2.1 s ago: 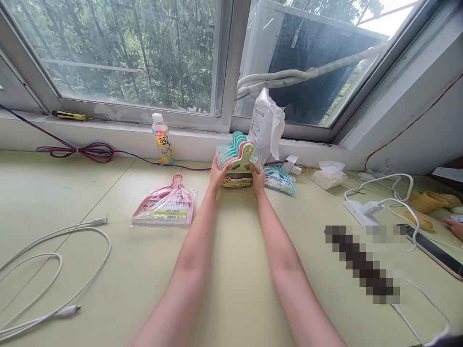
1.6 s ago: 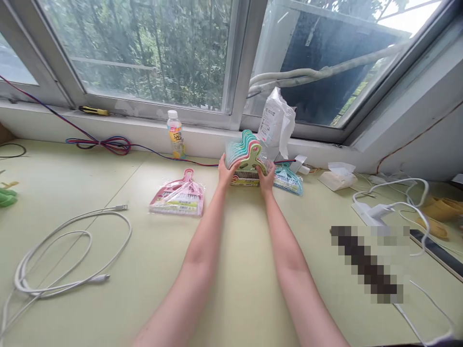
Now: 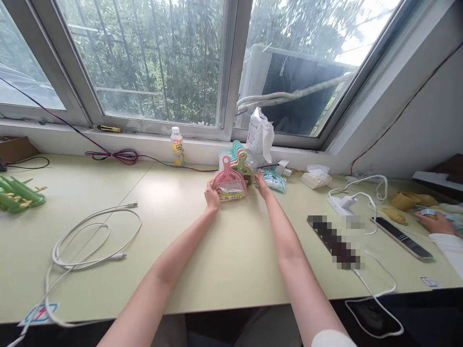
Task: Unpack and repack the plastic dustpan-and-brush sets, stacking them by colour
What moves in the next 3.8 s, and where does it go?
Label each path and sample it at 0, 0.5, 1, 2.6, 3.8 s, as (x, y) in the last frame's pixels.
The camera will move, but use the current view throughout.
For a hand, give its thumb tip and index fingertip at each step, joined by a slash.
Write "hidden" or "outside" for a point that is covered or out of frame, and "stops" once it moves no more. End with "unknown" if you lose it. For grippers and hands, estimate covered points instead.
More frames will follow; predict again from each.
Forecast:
packaged pink dustpan set: (229, 182) (242, 175) (246, 175) (246, 203) (246, 203)
teal plastic dustpan: (273, 179) (273, 179) (273, 179) (253, 175) (210, 190)
teal brush with blue bristles: (273, 178) (273, 178) (273, 178) (253, 174) (210, 190)
clear plastic bag: (273, 180) (273, 180) (273, 180) (254, 176) (206, 193)
colourful paper label: (273, 184) (273, 184) (273, 184) (257, 183) (215, 200)
left hand: (215, 182)/(216, 177) (228, 175)/(228, 171) (235, 179)/(232, 172) (215, 180)/(228, 184) (192, 191)/(200, 191)
right hand: (259, 167)/(255, 168) (253, 181)/(253, 181) (258, 183)/(262, 180) (281, 181)/(280, 182) (220, 205)/(220, 211)

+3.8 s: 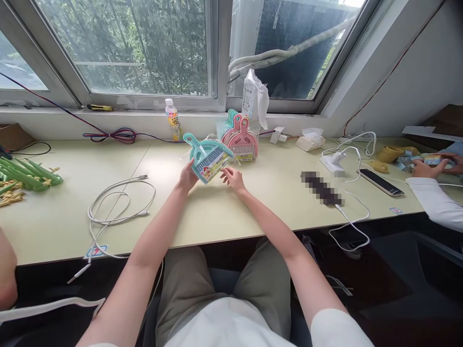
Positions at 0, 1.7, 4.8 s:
teal plastic dustpan: (210, 159) (222, 160) (222, 197)
teal brush with blue bristles: (210, 159) (224, 160) (221, 195)
clear plastic bag: (207, 159) (175, 171) (175, 171)
colourful paper label: (216, 167) (233, 167) (284, 163)
left hand: (194, 158)/(201, 159) (196, 152)/(184, 143) (222, 178)/(222, 180)
right hand: (221, 167)/(221, 174) (235, 162)/(237, 161) (229, 186)/(228, 183)

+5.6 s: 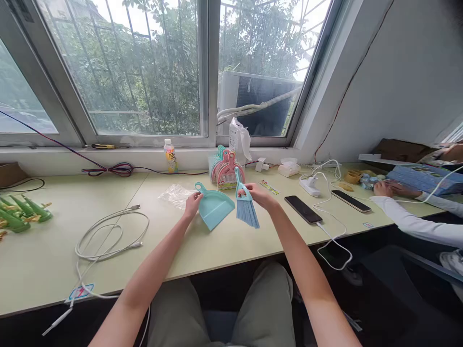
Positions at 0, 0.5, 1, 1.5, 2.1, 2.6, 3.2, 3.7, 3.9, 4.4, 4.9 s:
teal plastic dustpan: (215, 207) (229, 216) (228, 218) (237, 227) (235, 227) (237, 226) (226, 218) (227, 221) (219, 216) (213, 205) (214, 207)
teal brush with blue bristles: (245, 202) (267, 212) (253, 213) (236, 226) (234, 227) (238, 225) (226, 217) (225, 220) (219, 215) (212, 204) (212, 206)
colourful paper label: (269, 187) (269, 187) (269, 187) (269, 187) (269, 187) (269, 187) (269, 187) (269, 187) (266, 183) (247, 220) (242, 252)
left hand: (205, 194)/(206, 196) (213, 203)/(210, 212) (210, 205)/(213, 193) (218, 211)/(220, 200) (214, 209)/(223, 202) (217, 211)/(224, 210) (223, 210)/(221, 198) (220, 212)/(214, 213) (215, 205)/(210, 207) (210, 199)/(208, 201) (208, 198)/(206, 200)
right hand: (238, 193)/(239, 196) (261, 208)/(265, 205) (247, 204)/(249, 203) (229, 214)/(232, 212) (228, 215)/(231, 215) (228, 215)/(223, 216) (236, 189)/(238, 195) (260, 203)/(260, 200) (266, 193)/(269, 185) (259, 236)/(254, 227) (249, 241)/(245, 244)

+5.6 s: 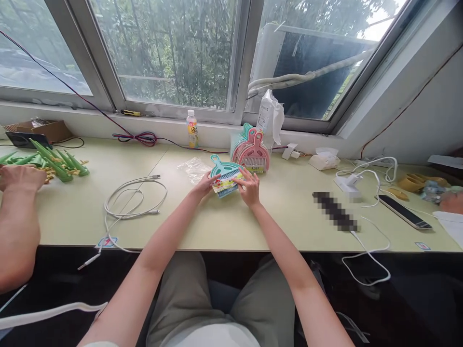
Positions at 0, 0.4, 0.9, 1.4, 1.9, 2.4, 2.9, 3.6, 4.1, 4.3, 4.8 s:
teal plastic dustpan: (227, 176) (228, 173) (232, 173) (231, 173) (234, 174) (232, 178) (230, 180) (229, 179) (234, 172) (237, 169) (239, 168)
teal brush with blue bristles: (226, 173) (227, 172) (231, 171) (230, 171) (233, 172) (230, 176) (228, 178) (227, 176) (232, 169) (235, 167) (238, 167)
clear plastic bag: (194, 170) (194, 170) (194, 170) (194, 170) (194, 170) (205, 178) (194, 170) (216, 158) (220, 157) (230, 160) (234, 160)
colourful paper label: (228, 182) (230, 180) (236, 179) (235, 178) (239, 177) (237, 180) (236, 181) (234, 182) (237, 177) (241, 176) (243, 175)
left hand: (221, 175)/(219, 172) (223, 179)/(214, 168) (228, 179)/(225, 172) (226, 182)/(224, 173) (219, 171)/(218, 175) (202, 175)/(207, 177) (200, 174)/(201, 175) (215, 168)/(214, 165) (223, 171)/(226, 171) (229, 176)/(234, 179) (231, 176)/(235, 176)
right hand: (239, 183)/(231, 181) (242, 177)/(256, 168) (236, 184)/(241, 179) (239, 179)/(240, 177) (240, 180)/(243, 178) (239, 183)/(241, 180) (240, 183)/(240, 179) (235, 183)/(236, 179) (239, 179)/(241, 177) (242, 178)/(244, 176) (243, 178)/(246, 176)

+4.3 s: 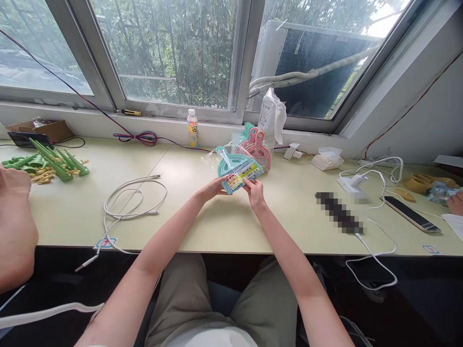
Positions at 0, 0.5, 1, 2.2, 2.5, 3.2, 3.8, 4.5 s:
clear plastic bag: (231, 159) (235, 159) (237, 159) (243, 165) (242, 166) (236, 166) (235, 173) (235, 175)
colourful paper label: (242, 175) (244, 175) (243, 179) (248, 174) (246, 176) (239, 170) (237, 177) (235, 183)
left hand: (230, 176)/(235, 178) (232, 176)/(236, 176) (234, 185)/(232, 174) (243, 191)/(247, 184) (234, 177)/(237, 173) (222, 179)/(226, 173) (222, 182)/(224, 177) (227, 183)/(229, 179)
right hand: (243, 178)/(246, 175) (244, 177)/(248, 175) (249, 175)/(248, 176) (250, 176)/(253, 175) (249, 177)/(250, 175) (249, 176)/(248, 176) (254, 174)/(250, 175) (249, 176)/(251, 173)

